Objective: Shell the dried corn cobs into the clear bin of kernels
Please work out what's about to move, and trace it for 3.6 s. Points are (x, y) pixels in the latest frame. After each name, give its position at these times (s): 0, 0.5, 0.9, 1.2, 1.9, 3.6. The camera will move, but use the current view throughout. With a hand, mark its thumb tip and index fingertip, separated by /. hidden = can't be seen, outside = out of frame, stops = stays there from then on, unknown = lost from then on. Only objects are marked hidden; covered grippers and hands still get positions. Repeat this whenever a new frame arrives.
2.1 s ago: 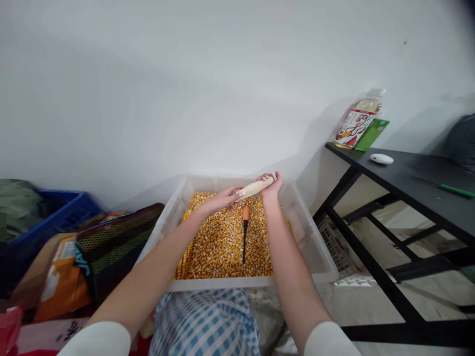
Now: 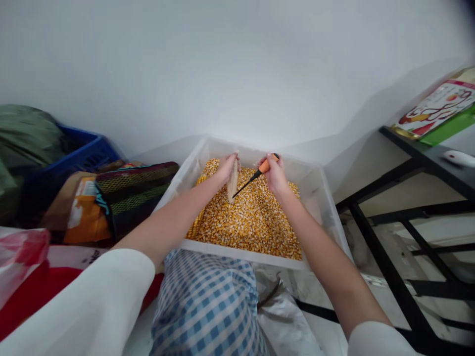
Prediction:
orange-handled screwdriver: (257, 174) (251, 173) (251, 175) (249, 175) stops
right hand: (271, 149)/(272, 154) (260, 152)/(268, 153) (258, 150)/(266, 149) (253, 155)/(261, 152) (250, 158)/(257, 154) (251, 159)/(257, 152)

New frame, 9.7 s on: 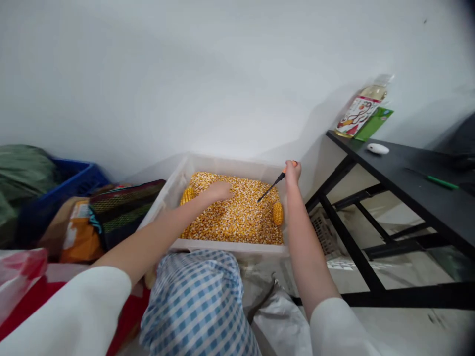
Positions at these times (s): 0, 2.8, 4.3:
orange-handled screwdriver: (281, 177) (220, 182) (228, 190)
short yellow corn cob: (278, 213) (215, 198) (215, 198)
left hand: (231, 195)/(228, 198) (218, 177)/(222, 183) (219, 177)/(224, 184)
right hand: (289, 162)/(289, 162) (221, 181)/(232, 172) (229, 192)/(237, 186)

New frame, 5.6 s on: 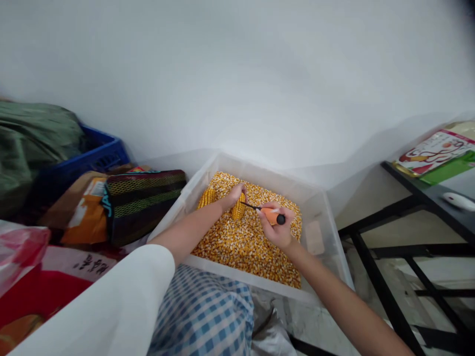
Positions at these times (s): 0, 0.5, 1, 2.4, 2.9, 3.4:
orange-handled screwdriver: (261, 211) (278, 203) (282, 218) (276, 226) stops
short yellow corn cob: (239, 206) (242, 207) (250, 211) (279, 179) (266, 176) (256, 171)
left hand: (245, 184)/(247, 191) (254, 186)/(254, 195) (267, 203)/(259, 208) (273, 172)/(275, 181) (269, 169)/(271, 174) (258, 164)/(262, 169)
right hand: (261, 211)/(276, 207) (281, 196)/(296, 191) (277, 200)/(283, 195) (271, 189)/(274, 189) unknown

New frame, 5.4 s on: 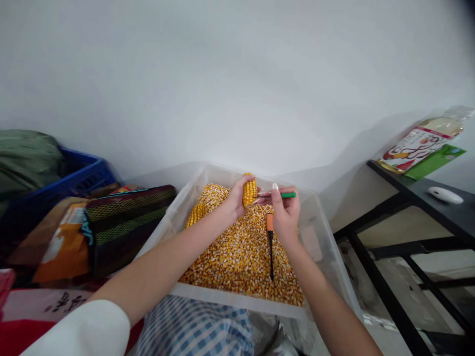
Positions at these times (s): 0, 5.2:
right hand: (276, 189)/(277, 196) (267, 193)/(270, 197)

